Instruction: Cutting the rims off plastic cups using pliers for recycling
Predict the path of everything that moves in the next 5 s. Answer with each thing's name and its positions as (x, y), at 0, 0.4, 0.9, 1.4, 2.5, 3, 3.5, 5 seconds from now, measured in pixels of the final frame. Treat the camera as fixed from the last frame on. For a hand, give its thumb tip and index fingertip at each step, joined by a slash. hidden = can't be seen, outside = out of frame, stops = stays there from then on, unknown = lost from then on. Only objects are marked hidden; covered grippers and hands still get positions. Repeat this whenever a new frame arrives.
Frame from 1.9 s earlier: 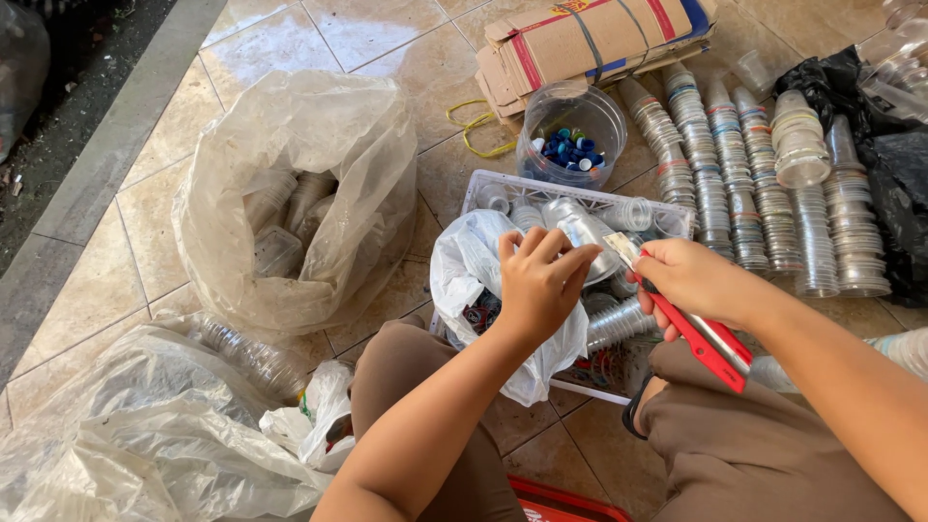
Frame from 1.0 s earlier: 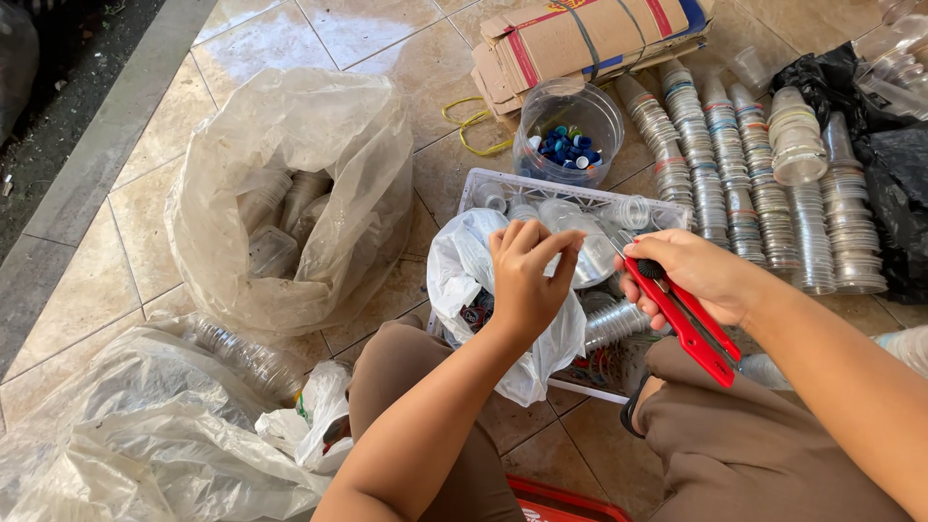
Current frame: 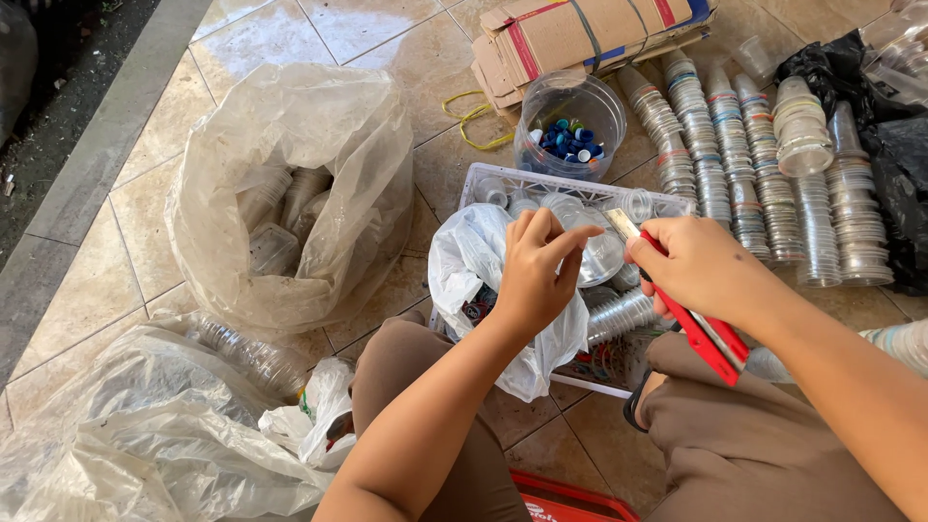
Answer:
clear plastic cup: (584, 241) (581, 234) (581, 237) (575, 236) (562, 240) (561, 234) (557, 226) (544, 222)
red-handled cutter: (687, 309) (692, 317) (685, 317) (685, 319) (674, 291) (675, 318) (672, 315) (660, 310)
left hand: (580, 245)/(601, 234) (583, 249)/(606, 236) (581, 244)/(600, 231) (573, 236)/(589, 221) (533, 218)/(558, 225) (536, 221)/(565, 218) (538, 217)/(577, 222) (527, 218)/(557, 212)
right hand: (636, 247)/(635, 276) (637, 258)/(635, 286) (631, 254)/(631, 282) (631, 248)/(627, 275) (627, 217)/(626, 251) (618, 236)/(621, 278) (619, 235)/(624, 275) (609, 234)/(607, 264)

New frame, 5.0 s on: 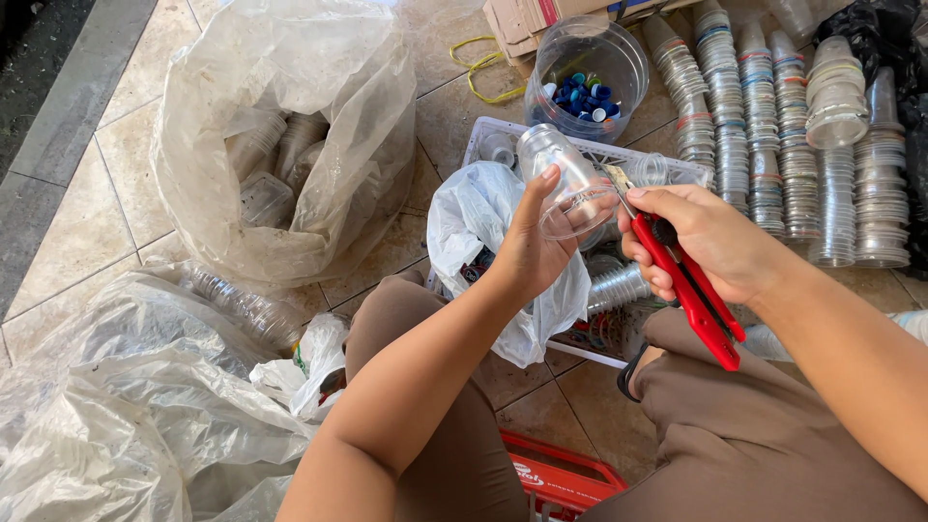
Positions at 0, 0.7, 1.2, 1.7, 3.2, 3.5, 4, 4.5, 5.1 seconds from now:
clear plastic cup: (564, 180) (555, 173) (555, 175) (545, 170) (555, 166) (548, 164) stops
left hand: (546, 175)/(578, 170) (547, 179)/(560, 149) (545, 170)/(553, 154) (550, 163)/(548, 147) (554, 168)/(554, 138) (554, 166)/(548, 137) (558, 167)/(547, 140) stops

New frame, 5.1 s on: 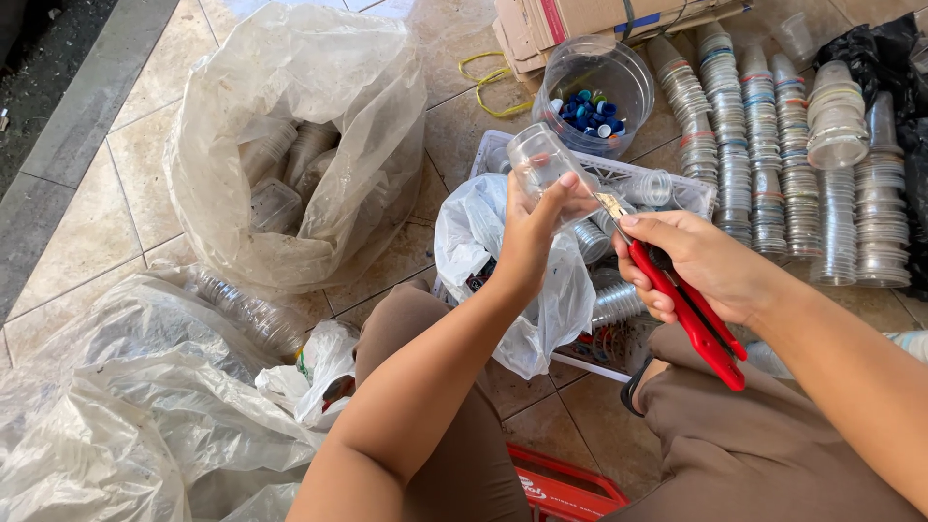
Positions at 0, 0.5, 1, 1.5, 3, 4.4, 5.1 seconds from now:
clear plastic cup: (551, 177) (557, 180) (561, 175) (560, 175) (566, 185) (571, 182) (558, 177)
left hand: (570, 179)/(549, 158) (546, 169)/(547, 158) (545, 174)/(546, 160) (542, 169)/(533, 159) (553, 173)/(537, 172) (562, 186)/(539, 167) (563, 173)/(551, 168)

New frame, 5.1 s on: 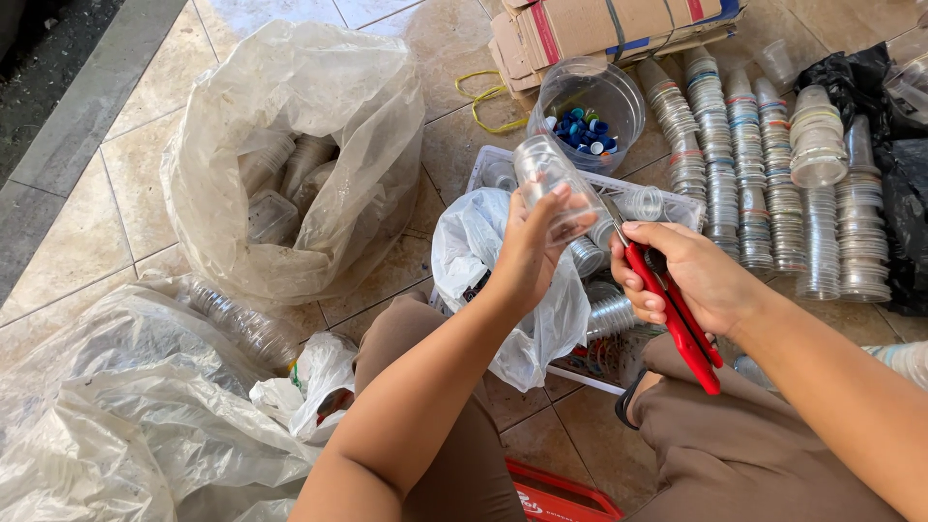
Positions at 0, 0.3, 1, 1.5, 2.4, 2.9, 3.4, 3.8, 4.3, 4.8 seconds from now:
left hand: (561, 185)/(548, 180) (565, 187)/(552, 180) (559, 180)/(549, 179) (559, 185)/(538, 177) (567, 190)/(535, 188) (563, 188)/(524, 181) (563, 186)/(523, 180) (543, 179)/(559, 197) (551, 183)/(553, 194) (558, 185)/(545, 181)

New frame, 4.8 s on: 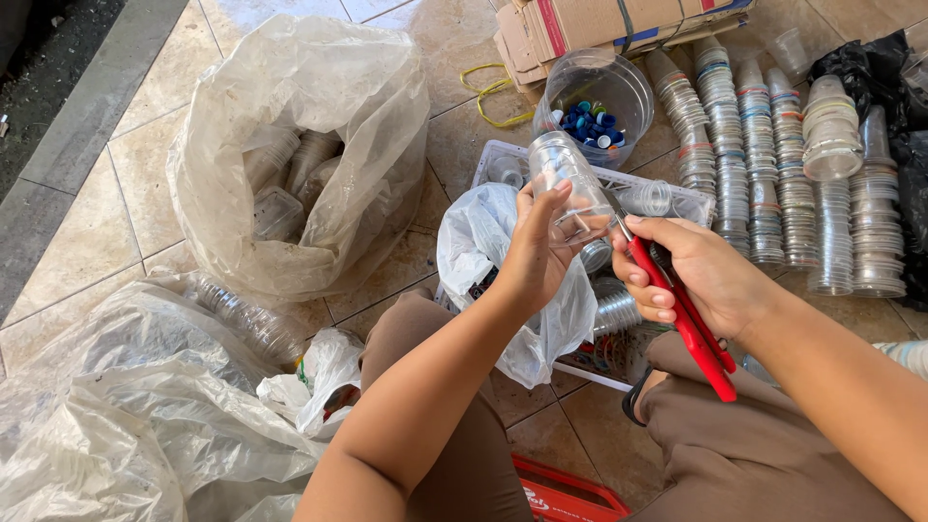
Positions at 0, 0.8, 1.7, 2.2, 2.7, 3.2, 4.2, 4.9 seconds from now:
clear plastic cup: (571, 188) (547, 171) (539, 184) (518, 157) (568, 191) (584, 188) stops
red-handled cutter: (680, 306) (669, 280) (674, 280) (682, 256) (667, 254) stops
left hand: (561, 181)/(549, 177) (567, 188)/(514, 156) (495, 161)/(524, 186) (547, 176)/(458, 132) (525, 173)/(559, 178) (536, 178)/(566, 177) (543, 185)/(567, 183) (537, 179)/(563, 179)
right hand: (632, 212)/(622, 243) (622, 229)/(630, 241) (625, 227)/(631, 231) (650, 199)/(644, 185) (620, 231)/(621, 219) (631, 220)/(632, 216) (646, 206)/(641, 205) (644, 207)/(635, 202)

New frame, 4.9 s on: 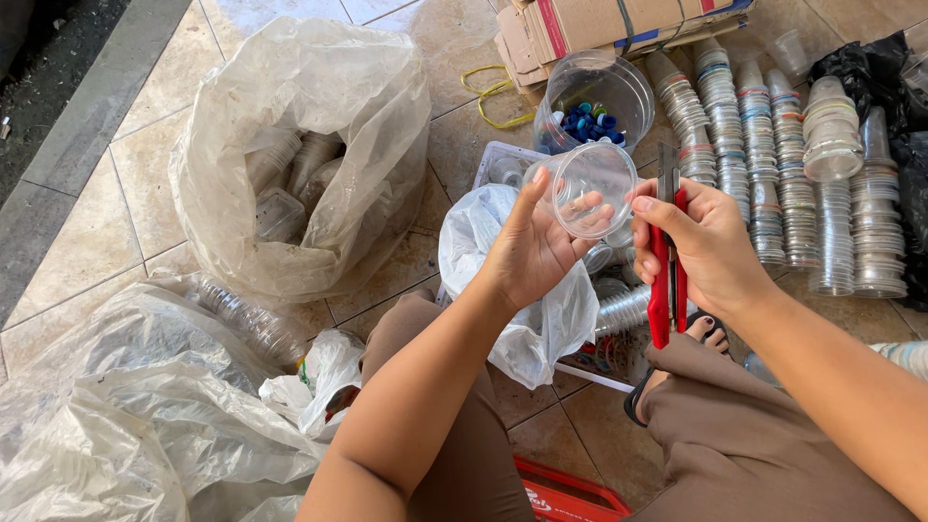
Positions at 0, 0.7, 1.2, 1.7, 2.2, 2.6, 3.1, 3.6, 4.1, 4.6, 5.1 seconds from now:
clear plastic cup: (590, 188) (581, 198) (578, 195) (543, 182) (539, 179) (548, 181) (543, 182) (547, 182) (553, 185) (538, 182) (539, 182)
red-handled cutter: (667, 252) (673, 244) (672, 244) (665, 288) (662, 303) (667, 301) (667, 308) (669, 297) (667, 308) (643, 304) (645, 304)
left hand: (537, 177)/(564, 177) (573, 207)/(553, 173) (572, 202)/(545, 168) (554, 196)/(525, 149) (553, 194)/(521, 140) (559, 195)/(533, 145) (553, 194)/(529, 141) (555, 189)/(533, 146) (556, 195)/(550, 150) (549, 183)/(542, 153) (550, 187)/(532, 152)
right hand: (645, 205)/(635, 200) (650, 205)/(649, 191) (640, 214)/(641, 202) (642, 204)/(627, 233) (624, 230)/(609, 255) (627, 224)/(616, 251) (625, 237)/(604, 254) (628, 222)/(614, 248) (620, 246)/(602, 268) (609, 228)/(596, 252) (607, 224)/(603, 254)

